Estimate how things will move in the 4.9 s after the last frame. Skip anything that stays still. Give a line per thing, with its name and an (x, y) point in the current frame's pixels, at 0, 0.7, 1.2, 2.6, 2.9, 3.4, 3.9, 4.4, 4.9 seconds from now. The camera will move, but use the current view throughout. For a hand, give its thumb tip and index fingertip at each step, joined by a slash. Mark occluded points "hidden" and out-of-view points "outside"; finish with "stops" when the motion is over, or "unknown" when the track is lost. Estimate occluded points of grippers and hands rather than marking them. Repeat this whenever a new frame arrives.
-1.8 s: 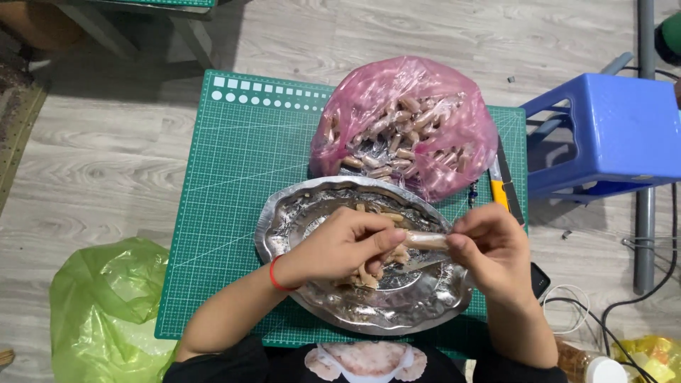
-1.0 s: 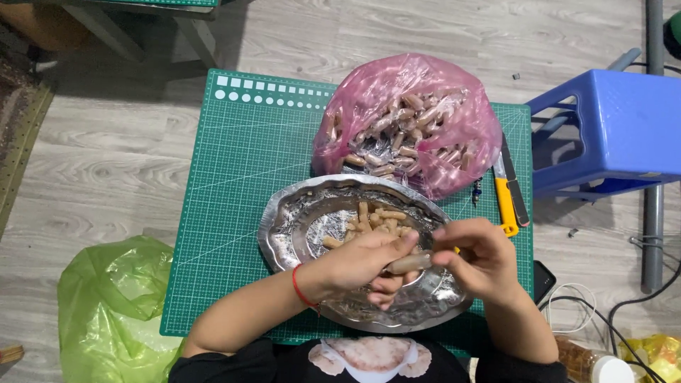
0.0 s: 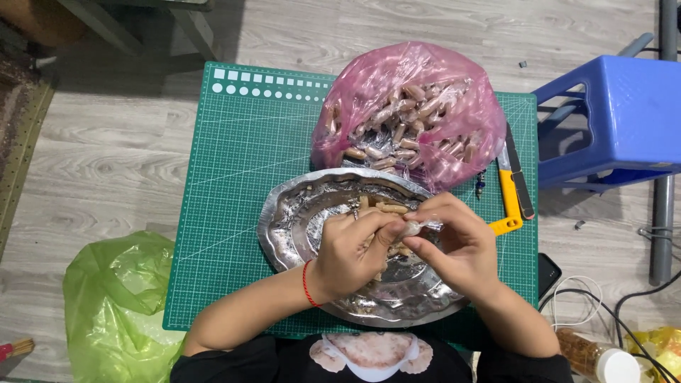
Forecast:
small tan sausage: (411, 228) (414, 241) (408, 219) (408, 228) (405, 226) (410, 231) (406, 228) (401, 211) (410, 212)
clear plastic sausage wrapper: (419, 227) (422, 233) (415, 212) (420, 226) (416, 223) (420, 228) (418, 228) (404, 208) (413, 209)
left hand: (404, 220)/(407, 227) (415, 262)/(400, 244) (403, 234)/(396, 229) (400, 232)/(385, 231) (397, 224)/(385, 231) (405, 236)/(390, 239) (390, 225)/(377, 236) (400, 234)/(395, 228) (409, 228)/(401, 222)
right hand: (403, 236)/(407, 218) (412, 255)/(411, 231) (421, 223)/(405, 196) (404, 232)/(399, 224) (406, 230)/(397, 220) (405, 237)/(412, 228) (407, 233)/(401, 224) (396, 223)/(395, 207) (403, 215)/(400, 208)

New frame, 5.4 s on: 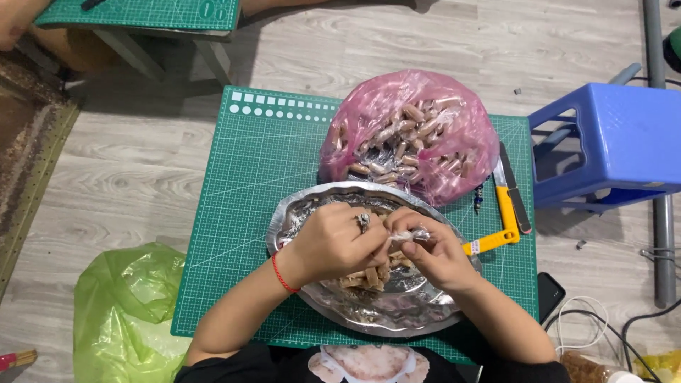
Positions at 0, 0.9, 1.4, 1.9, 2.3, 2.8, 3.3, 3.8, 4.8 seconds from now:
small tan sausage: (398, 238) (400, 242) (395, 240) (399, 231) (406, 232) (403, 250) (394, 235) (403, 244) (409, 262)
clear plastic sausage wrapper: (406, 236) (409, 242) (400, 239) (401, 225) (406, 228) (406, 247) (397, 229) (406, 240) (420, 260)
left hand: (387, 234)/(379, 236) (385, 232)/(380, 243) (392, 237)/(376, 246) (402, 244)/(387, 258) (404, 245)/(391, 257) (398, 244)/(380, 256) (390, 231)/(374, 246) (399, 247)/(388, 260) (419, 286)/(407, 243)
right hand: (399, 245)/(394, 245) (394, 246)/(395, 243) (401, 250)/(389, 247) (401, 236)/(405, 212) (406, 243)/(395, 238) (407, 256)/(399, 254) (427, 253)/(386, 228) (412, 244)/(413, 255) (437, 248)/(441, 273)

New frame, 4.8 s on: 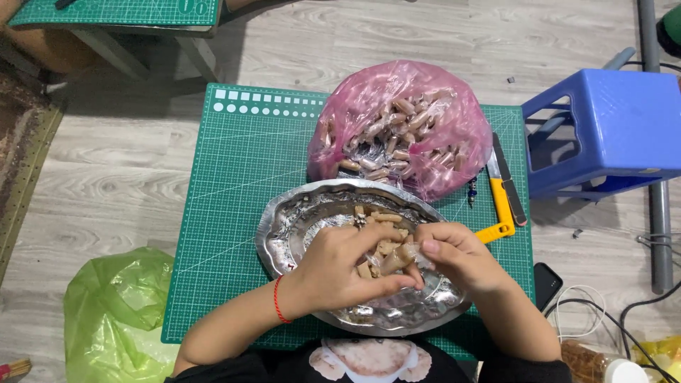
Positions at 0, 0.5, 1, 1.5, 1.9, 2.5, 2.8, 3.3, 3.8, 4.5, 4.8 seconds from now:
small tan sausage: (399, 257) (395, 246) (389, 237) (384, 224) (379, 226) (358, 221) (357, 227) (363, 230) (376, 252) (376, 243) (373, 243)
clear plastic sausage wrapper: (410, 255) (406, 247) (398, 241) (391, 230) (377, 223) (358, 218) (357, 223) (362, 228) (376, 250) stops
yellow-handled knife with sticker: (472, 238) (472, 238) (472, 238) (472, 238) (472, 238) (472, 238) (455, 247) (504, 279) (480, 271) (473, 275) (447, 273)
left hand: (408, 282)/(395, 238) (386, 255)/(389, 239) (363, 228)/(385, 213) (353, 203)/(377, 187) (352, 201)/(375, 187) (350, 217)/(362, 193) (350, 220)/(360, 208) (356, 223)/(364, 213) (369, 251)/(380, 240) (375, 255)/(384, 247) (373, 255)/(381, 248)
right hand: (427, 242)/(433, 266) (430, 239)/(436, 265) (419, 245)/(421, 268) (415, 235)/(416, 257) (399, 235)/(395, 260) (480, 211)/(473, 198) (501, 236)/(508, 222) (555, 296)/(561, 288) (518, 288)/(521, 284) (502, 293)/(508, 293) (472, 284)/(477, 284)

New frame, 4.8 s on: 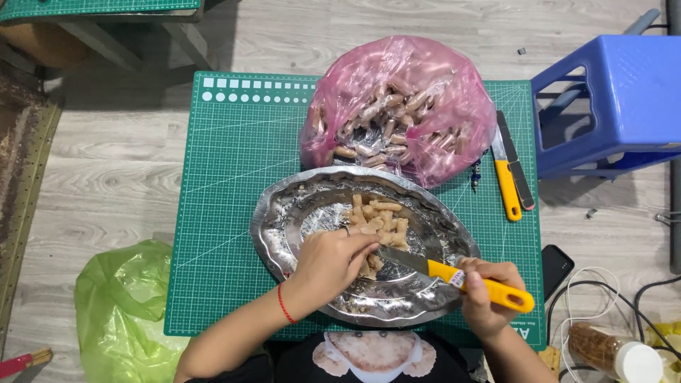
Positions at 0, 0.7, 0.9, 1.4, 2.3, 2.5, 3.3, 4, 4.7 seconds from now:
clear plastic sausage wrapper: (371, 243) (334, 244) (303, 233) (50, 360) hidden hidden hidden hidden hidden
yellow-handled knife with sticker: (438, 270) (424, 259) (433, 263) (411, 272) (438, 252) (434, 238) (461, 213) stops
left hand: (368, 247)/(377, 240) (318, 233)/(332, 221) (280, 227)/(288, 215) (22, 362)/(25, 354) (108, 332)/(107, 347) (97, 287)/(91, 278) (392, 78)/(393, 81) (381, 247)/(400, 224) (409, 256)/(395, 230)
right hand: (473, 275)/(478, 274) (458, 261)/(462, 262) (470, 255)/(471, 257) (512, 245)/(505, 249) (537, 228)/(526, 236) (512, 213)/(500, 216) (483, 229)/(463, 227) (427, 218)/(437, 249) (430, 245)/(443, 266)

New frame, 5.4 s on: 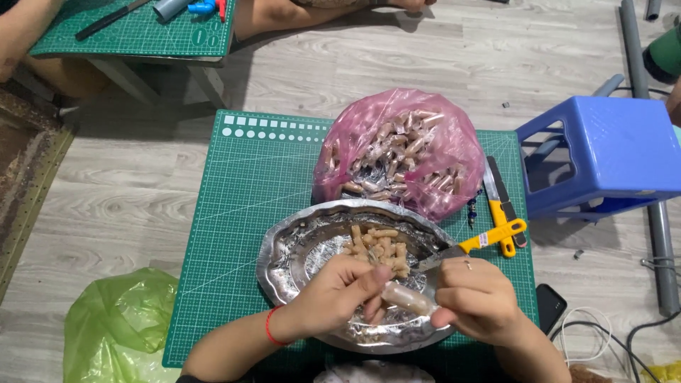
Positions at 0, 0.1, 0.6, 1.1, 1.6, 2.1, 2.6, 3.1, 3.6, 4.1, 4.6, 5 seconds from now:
small tan sausage in clear wrap: (408, 299) (407, 286) (409, 316) (405, 314) (387, 252) (380, 249) (393, 244) (408, 255) (410, 254) (402, 256) (389, 266) (381, 263)
left hand: (386, 274)/(369, 318) (391, 284)/(385, 278) (400, 302)/(412, 293) (409, 303)/(418, 310) (388, 252)/(377, 244) (407, 255)/(384, 238) (403, 263)/(401, 237) (406, 269)/(401, 252) (406, 268)/(403, 239) (405, 275)/(400, 247) (413, 288)/(394, 266) (403, 264)/(389, 271)
right hand: (424, 321)/(440, 307) (418, 316)/(437, 309) (416, 330)/(437, 321) (421, 311)/(435, 301) (398, 285)/(389, 256) (394, 264)/(400, 268) (402, 264)/(396, 261) (406, 262)/(399, 265) (407, 258)/(405, 253) (407, 260)/(416, 260) (408, 262)/(414, 271) (412, 257)/(412, 261)

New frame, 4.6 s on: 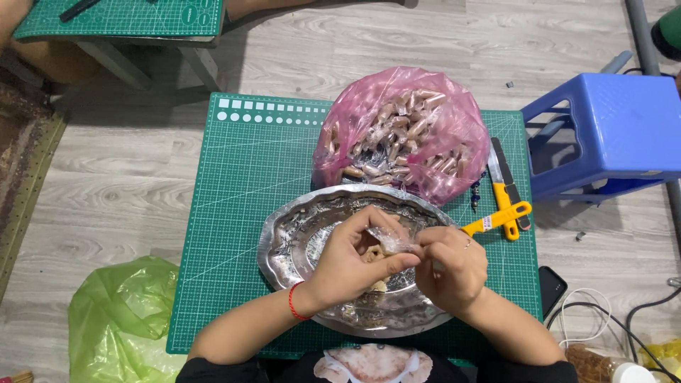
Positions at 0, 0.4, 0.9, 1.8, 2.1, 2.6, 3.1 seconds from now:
small tan sausage in clear wrap: (393, 246) (385, 243) (389, 242) (398, 244) (408, 245) (439, 262) (418, 232)
left hand: (418, 268)/(399, 246) (407, 244)/(393, 252) (406, 250)/(386, 249) (403, 234)/(420, 226) (414, 244)/(417, 233) (415, 281)/(403, 262) (410, 257)/(411, 233)
right hand: (413, 242)/(418, 251) (417, 237)/(417, 241) (424, 240)/(427, 249) (401, 255)/(404, 237) (418, 248)/(414, 230) (491, 259)/(448, 246) (432, 248)/(421, 222)

